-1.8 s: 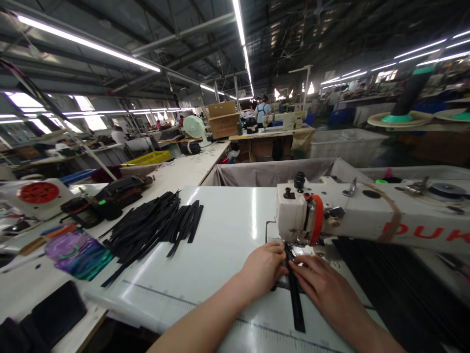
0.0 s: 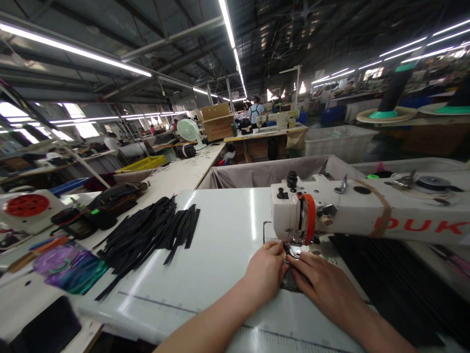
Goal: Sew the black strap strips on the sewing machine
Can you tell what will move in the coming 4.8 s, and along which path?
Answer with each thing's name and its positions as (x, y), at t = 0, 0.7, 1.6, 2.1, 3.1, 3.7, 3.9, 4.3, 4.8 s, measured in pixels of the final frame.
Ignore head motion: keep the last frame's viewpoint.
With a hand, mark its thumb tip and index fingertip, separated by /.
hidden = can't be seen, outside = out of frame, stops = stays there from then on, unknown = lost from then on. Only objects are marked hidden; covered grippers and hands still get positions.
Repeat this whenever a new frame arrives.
black strap strip: (287, 255) (286, 249) (236, 218) (209, 228) stops
black strap strip: hidden hidden (351, 260) (295, 307) (292, 289) (295, 291) (295, 293) (291, 273) (288, 256)
left hand: (287, 265)/(291, 264) (289, 261)/(290, 255) (243, 230)/(243, 237) (286, 258)/(285, 260) (285, 260)/(287, 262) (287, 259)/(288, 257) (287, 259)/(289, 259) stops
right hand: (297, 269)/(287, 260) (299, 268)/(286, 258) (361, 260)/(355, 259) (297, 287)/(276, 279) (306, 283)/(285, 268) (303, 279)/(285, 268) (302, 279)/(284, 269) (308, 281)/(293, 282) (308, 273)/(291, 269)

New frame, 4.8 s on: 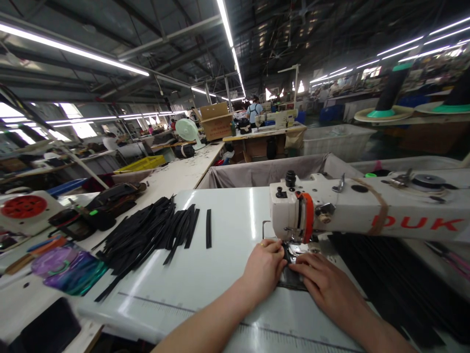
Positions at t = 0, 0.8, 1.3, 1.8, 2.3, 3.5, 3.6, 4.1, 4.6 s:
black strap strip: (287, 255) (286, 249) (286, 248) (286, 247) (284, 249) (297, 301) (298, 301) (299, 300) (293, 280)
left hand: (287, 261)/(288, 260) (286, 259)/(289, 257) (286, 258)/(287, 259) (286, 256)/(288, 258) (279, 242)/(282, 244) (292, 279)/(291, 274) (292, 278)/(290, 275) (290, 274)/(290, 272) (287, 264)/(289, 267)
right hand: (307, 272)/(290, 268) (304, 268)/(287, 256) (304, 269)/(287, 256) (304, 268)/(287, 256) (304, 269)/(288, 257) (301, 272)/(287, 261) (301, 272)/(287, 260) (301, 272)/(285, 259) (302, 274)/(288, 270)

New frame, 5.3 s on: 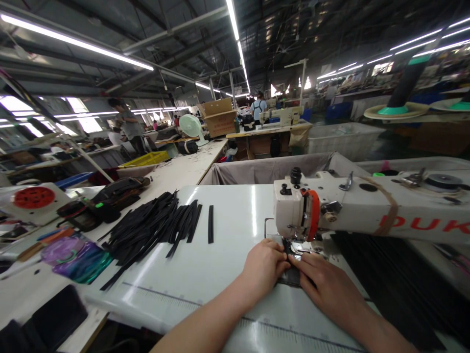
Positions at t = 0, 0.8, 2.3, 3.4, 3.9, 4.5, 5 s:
black strap strip: (288, 251) (288, 247) hidden (212, 231) stops
black strap strip: hidden hidden hidden (288, 301) (295, 296) (296, 293) (296, 284)
left hand: (289, 264)/(288, 267) (289, 257)/(287, 263) (290, 257)/(284, 235) (284, 254)/(284, 245) (288, 256)/(290, 261) (287, 252)/(288, 260) (287, 251)/(291, 256)

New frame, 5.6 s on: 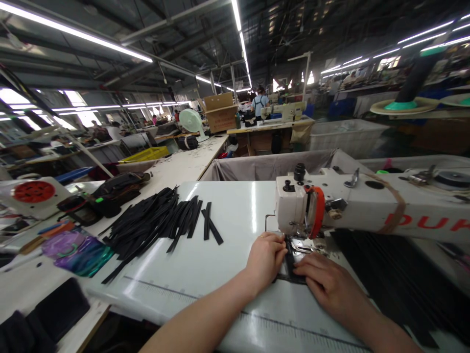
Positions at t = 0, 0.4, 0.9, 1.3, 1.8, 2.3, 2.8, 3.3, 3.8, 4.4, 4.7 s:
black strap strip: (290, 258) (289, 246) (289, 244) (290, 244) (287, 244) (279, 271) (293, 280) (293, 281) (295, 278) (290, 255) (290, 248)
left hand: (287, 250)/(292, 256) (289, 252)/(291, 260) (289, 248)/(291, 256) (289, 248)/(290, 257) (281, 238)/(286, 238) (286, 248)/(285, 253) (290, 268)/(288, 273) (292, 268)/(288, 271) (288, 260)/(291, 265) stops
right hand: (309, 271)/(295, 275) (307, 264)/(290, 257) (307, 265)/(291, 255) (306, 263)/(291, 253) (306, 265)/(291, 255) (306, 267)/(288, 255) (301, 270)/(292, 264) (302, 270)/(293, 267) (304, 268)/(292, 261) (303, 270)/(295, 273) (302, 263)/(291, 255)

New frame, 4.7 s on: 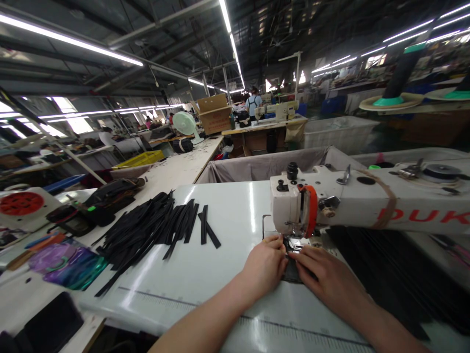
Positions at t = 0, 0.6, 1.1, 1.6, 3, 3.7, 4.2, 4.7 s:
black strap strip: (287, 247) (287, 243) (287, 243) (286, 242) (260, 219) (267, 247) (269, 249) (265, 254)
left hand: (286, 260)/(290, 262) (287, 256)/(289, 250) (287, 256)/(289, 250) (286, 253)/(287, 250) (259, 228)/(262, 226) (279, 252)/(279, 248) (284, 258)/(282, 253) (276, 251)/(288, 245)
right hand: (300, 262)/(289, 255) (301, 263)/(289, 251) (300, 262)/(288, 251) (300, 262)/(288, 250) (301, 262)/(289, 253) (291, 284)/(281, 273) (290, 289)/(285, 293) (285, 294)/(291, 309)

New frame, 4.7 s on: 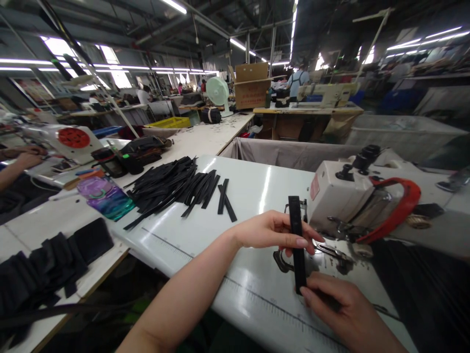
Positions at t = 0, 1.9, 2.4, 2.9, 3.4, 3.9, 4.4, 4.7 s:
black strap strip: (222, 196) (202, 188) (196, 190) (201, 192) stops
black strap strip: (228, 204) (205, 195) (200, 197) (204, 196) stops
black strap strip: (297, 244) (210, 194) (204, 199) (208, 197) stops
black strap strip: hidden hidden hidden (410, 311) (402, 317) (312, 303) (310, 301) (311, 298)
left hand: (313, 245)/(326, 243) (216, 189)/(222, 184) (224, 189)/(226, 182) (244, 190)/(249, 186) (296, 242)/(288, 254) (311, 243)/(307, 245) (307, 250)/(306, 258) (308, 251)/(309, 257)

